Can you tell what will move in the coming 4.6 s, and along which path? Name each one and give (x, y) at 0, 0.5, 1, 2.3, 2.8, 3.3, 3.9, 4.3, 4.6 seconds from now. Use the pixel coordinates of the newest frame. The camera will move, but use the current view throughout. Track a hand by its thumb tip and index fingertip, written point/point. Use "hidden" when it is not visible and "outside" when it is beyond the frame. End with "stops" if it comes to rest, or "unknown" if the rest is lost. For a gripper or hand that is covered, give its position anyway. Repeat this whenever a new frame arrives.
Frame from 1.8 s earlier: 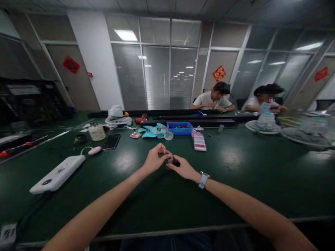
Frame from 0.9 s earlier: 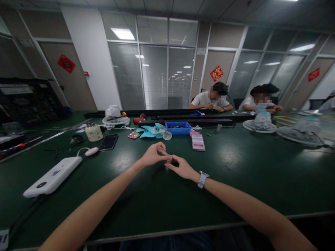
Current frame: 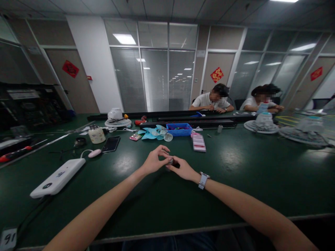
left hand: (171, 159)/(169, 153) (172, 158)/(167, 153) (172, 158)/(167, 153) (170, 158)/(166, 157) (171, 158)/(169, 153) (167, 151)/(164, 148) (150, 159)/(150, 154) (148, 161)/(149, 157) (148, 159)/(149, 159)

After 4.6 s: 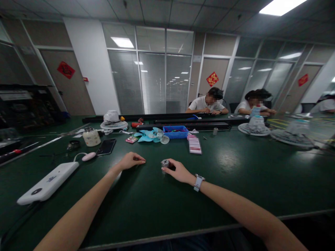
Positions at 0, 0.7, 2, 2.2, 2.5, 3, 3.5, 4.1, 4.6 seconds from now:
left hand: (144, 162)/(145, 162) (165, 160)/(166, 160) (167, 162)/(168, 162) (167, 162)/(169, 162) (167, 162)/(167, 162) (166, 161)/(165, 160) (166, 162)/(168, 161) (167, 161)/(167, 162) (144, 156)/(144, 156)

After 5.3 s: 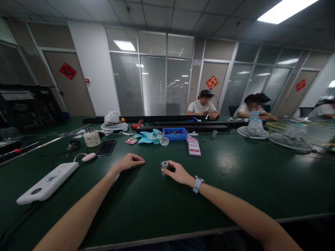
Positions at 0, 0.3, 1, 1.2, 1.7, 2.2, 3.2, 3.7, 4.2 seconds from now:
left hand: (144, 162)/(145, 162) (165, 161)/(166, 160) (166, 162)/(167, 162) stops

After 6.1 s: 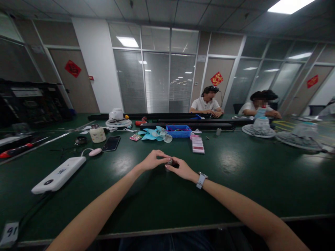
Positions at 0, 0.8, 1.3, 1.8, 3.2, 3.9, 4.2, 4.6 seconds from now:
left hand: (169, 160)/(171, 159) (170, 159)/(171, 159) (168, 152)/(168, 153) (148, 160)/(149, 159) (169, 158)/(170, 158) (170, 159)/(172, 159) (170, 159)/(170, 159) (170, 159)/(169, 160)

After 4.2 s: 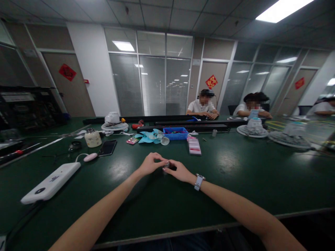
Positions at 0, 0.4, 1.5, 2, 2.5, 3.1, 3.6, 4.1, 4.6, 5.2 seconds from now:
left hand: (167, 162)/(168, 162) (168, 162)/(166, 162) (167, 161)/(166, 162) (167, 162)/(168, 163) (167, 162)/(169, 162) (167, 161)/(166, 163) (167, 162)/(169, 163) (168, 161)/(166, 163) (168, 161)/(167, 161) (156, 151)/(156, 151)

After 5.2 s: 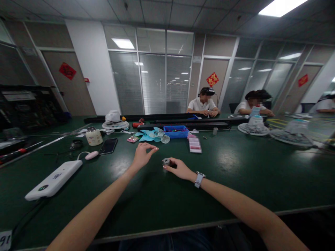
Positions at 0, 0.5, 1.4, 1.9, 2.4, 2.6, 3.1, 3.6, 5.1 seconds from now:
left hand: (157, 149)/(157, 149) (145, 158)/(146, 155) (161, 156)/(161, 155) (168, 158)/(168, 158) (169, 160)/(170, 161) (168, 160)/(171, 161) (168, 160)/(169, 159) (168, 159)/(166, 161) (168, 161)/(171, 159)

